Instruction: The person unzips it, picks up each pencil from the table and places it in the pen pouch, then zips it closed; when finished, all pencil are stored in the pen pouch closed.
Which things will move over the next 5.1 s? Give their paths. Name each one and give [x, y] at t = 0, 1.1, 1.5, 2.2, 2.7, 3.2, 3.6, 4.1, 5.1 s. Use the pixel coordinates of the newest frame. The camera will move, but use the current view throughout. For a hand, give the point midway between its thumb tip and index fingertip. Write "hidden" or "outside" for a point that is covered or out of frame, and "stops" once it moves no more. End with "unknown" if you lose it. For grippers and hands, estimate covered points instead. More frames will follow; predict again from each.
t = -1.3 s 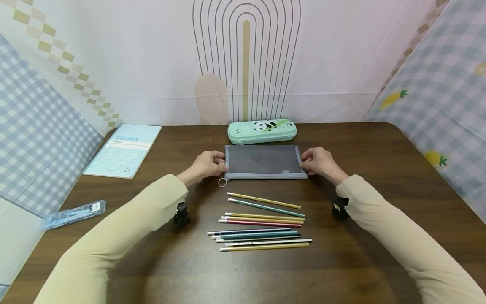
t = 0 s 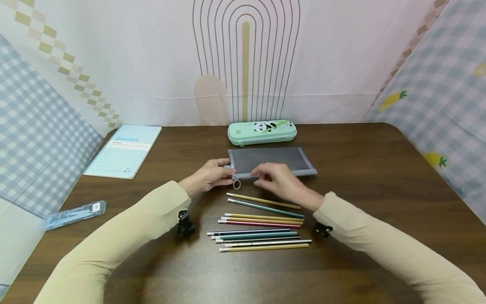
gray mesh pen pouch: [270, 161] [266, 164] [258, 163] [255, 163] [256, 165] [260, 165] [268, 168] [271, 172] [293, 181]
left hand: [234, 166] [230, 168] [223, 168] [220, 165] [220, 167] [222, 167] [222, 162] [270, 189] [284, 184]
right hand: [256, 179] [272, 178] [296, 175] [313, 175] [304, 164] [299, 164] [307, 172] [312, 181] [282, 172]

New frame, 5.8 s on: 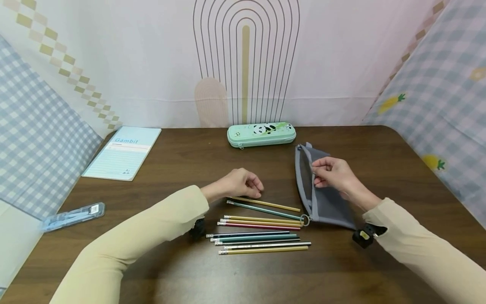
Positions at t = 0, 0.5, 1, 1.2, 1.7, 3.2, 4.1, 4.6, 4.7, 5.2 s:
yellow pencil: [264, 203] [255, 195] [276, 179] [289, 177] [302, 178] hidden hidden hidden hidden hidden
green pencil: [265, 210] [265, 210] [265, 210] [265, 210] [265, 210] [266, 210] [282, 177] [301, 179] [303, 181] hidden
left hand: [263, 194] [250, 194] [277, 181] [293, 177] [305, 175] [256, 207] [282, 177] [304, 176] [304, 177] [285, 187]

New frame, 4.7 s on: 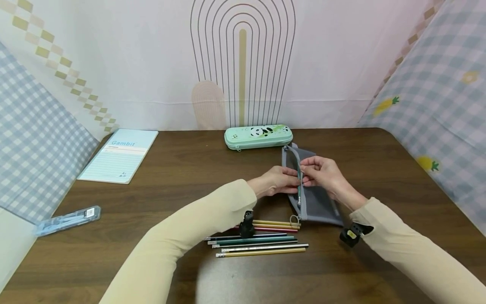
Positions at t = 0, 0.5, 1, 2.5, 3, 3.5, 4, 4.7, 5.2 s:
yellow pencil: [262, 222] [262, 222] [262, 222] [275, 177] [295, 179] hidden hidden hidden hidden
left hand: [301, 178] [282, 189] [257, 215] [276, 182] [300, 179] [304, 185] [282, 196] [254, 222] [249, 224]

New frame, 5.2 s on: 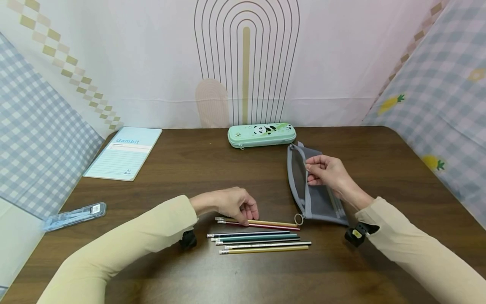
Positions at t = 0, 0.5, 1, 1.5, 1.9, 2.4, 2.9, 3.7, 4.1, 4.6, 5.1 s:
yellow pencil: [257, 222] [258, 187] [291, 178] [303, 176] hidden hidden hidden hidden hidden hidden hidden
red pencil: [259, 225] [259, 225] [259, 225] [259, 225] [259, 225] [259, 225] [259, 225] [257, 223] [247, 214] [259, 188] [286, 182]
left hand: [252, 222] [260, 191] [296, 175] [304, 177] [300, 178] [264, 206] [256, 218] [252, 220] [243, 213] [259, 192] [290, 179]

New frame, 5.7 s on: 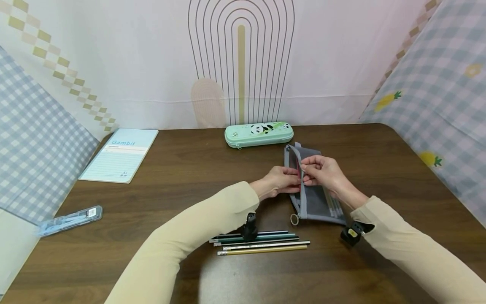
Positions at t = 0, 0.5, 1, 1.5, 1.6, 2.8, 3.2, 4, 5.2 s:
dark blue striped pencil: [247, 234] [247, 234] [247, 234] [247, 234] [247, 234] [249, 200] [283, 181] hidden hidden
left hand: [302, 177] [291, 185] [260, 220] [255, 231] [255, 232] [257, 199] [287, 175] [301, 172] [258, 233]

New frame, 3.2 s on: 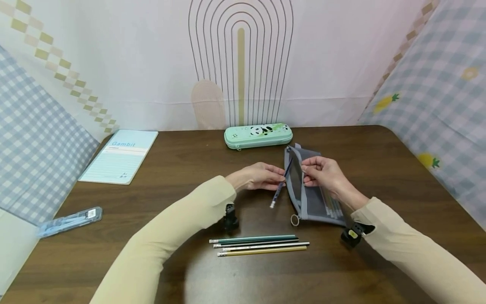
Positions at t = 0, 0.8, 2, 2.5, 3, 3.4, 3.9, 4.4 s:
green pencil: [252, 238] [252, 238] [252, 238] [252, 238] [252, 236] [249, 211] [276, 182] [294, 184]
left hand: [286, 176] [300, 173] [257, 234] [256, 239] [255, 238] [253, 213] [281, 180] [299, 176]

